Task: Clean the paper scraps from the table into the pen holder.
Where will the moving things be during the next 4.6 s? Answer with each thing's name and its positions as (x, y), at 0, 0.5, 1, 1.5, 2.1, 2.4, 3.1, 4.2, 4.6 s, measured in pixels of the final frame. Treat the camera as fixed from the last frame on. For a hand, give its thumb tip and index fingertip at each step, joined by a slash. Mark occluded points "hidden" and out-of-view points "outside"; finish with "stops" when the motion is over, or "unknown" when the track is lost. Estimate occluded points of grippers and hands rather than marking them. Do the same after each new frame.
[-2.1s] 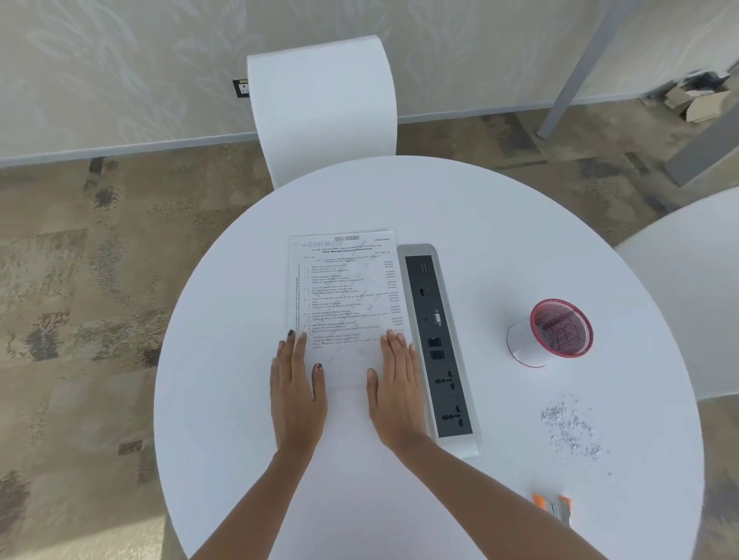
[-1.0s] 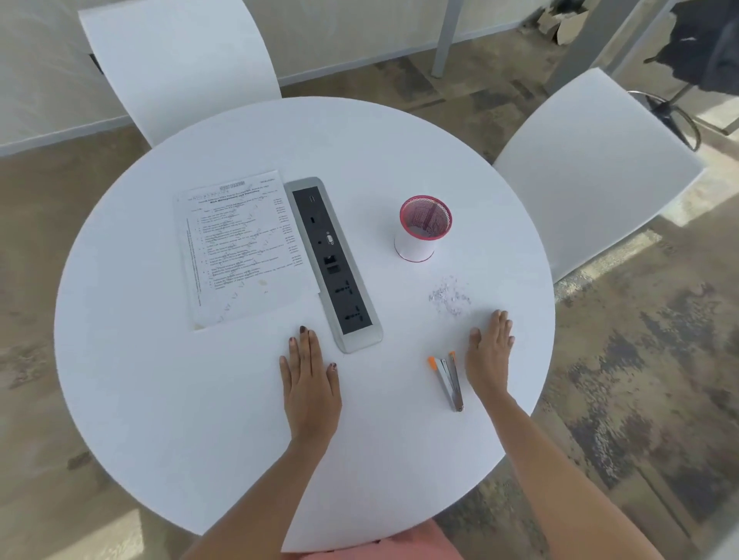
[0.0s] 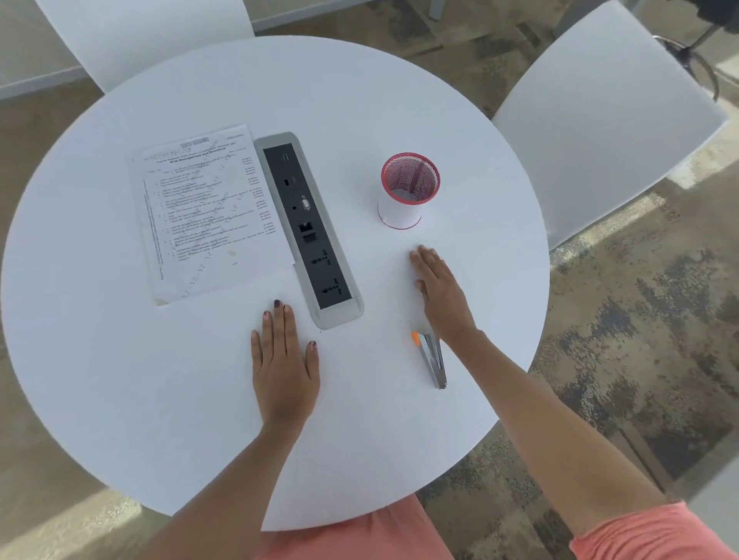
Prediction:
small paper scraps: (439, 273) (437, 281) (434, 289) (434, 289) (434, 289) (435, 286) hidden hidden (411, 291)
right hand: (424, 281)/(418, 252) (451, 302)/(438, 296) (429, 203)/(435, 196) (423, 183)/(419, 178) (431, 318)/(464, 266) (429, 301)/(464, 263) (415, 287)/(458, 276) (429, 293)/(419, 291) (441, 209)/(437, 206)

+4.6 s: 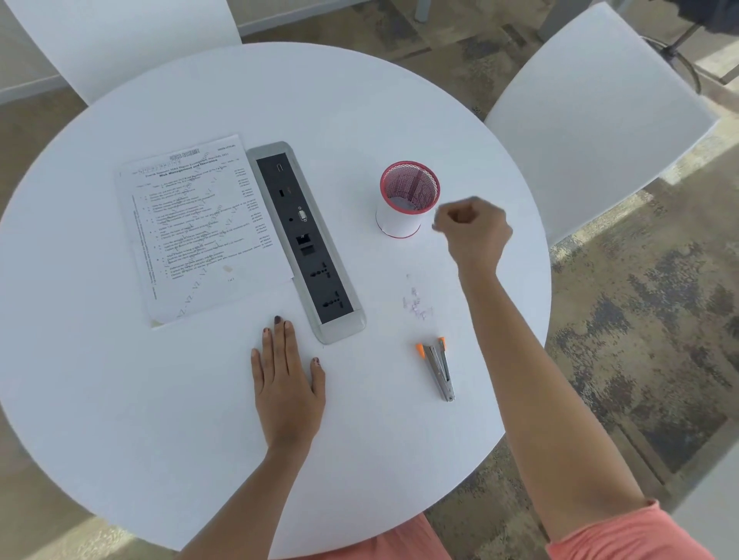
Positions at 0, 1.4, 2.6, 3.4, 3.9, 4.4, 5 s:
small paper scraps: (416, 303) hidden hidden (420, 287) (415, 296) (409, 294) hidden
right hand: (444, 219)/(439, 215) (424, 295)/(405, 255) (380, 316)/(374, 313) (413, 297)/(430, 269) (409, 305)/(434, 257) (422, 315)/(439, 258) (417, 309)/(402, 273)

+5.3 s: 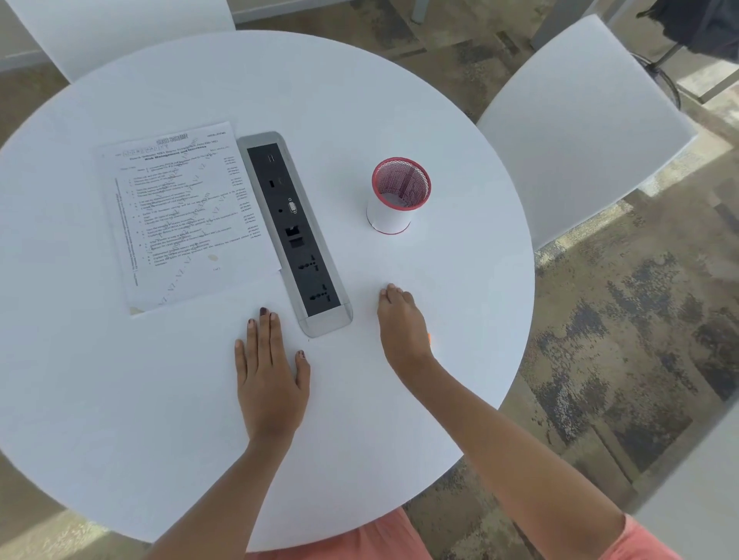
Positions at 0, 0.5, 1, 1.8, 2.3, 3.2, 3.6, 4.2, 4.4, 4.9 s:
small paper scraps: hidden hidden (426, 201) (387, 305) stops
right hand: (379, 353)/(381, 311) (407, 302)/(401, 297) (434, 197)/(431, 189) (431, 259)/(417, 249) (426, 307)/(404, 286) (408, 321)/(404, 290) (416, 314)/(392, 301) (393, 306)/(386, 305) (390, 309)/(385, 303) (415, 228)/(418, 220)

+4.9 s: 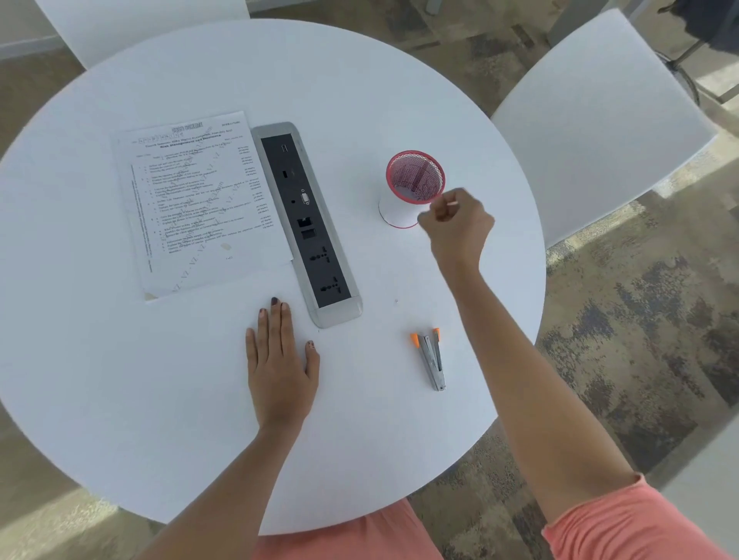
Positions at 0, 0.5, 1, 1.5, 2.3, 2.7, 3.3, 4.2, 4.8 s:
right hand: (428, 222)/(431, 214) (442, 199)/(436, 192) (419, 302)/(400, 293) (416, 310)/(401, 303) (441, 169)/(430, 165) (434, 219)/(425, 213) (419, 309)/(413, 313) (414, 285)/(421, 283) (417, 221)/(414, 220)

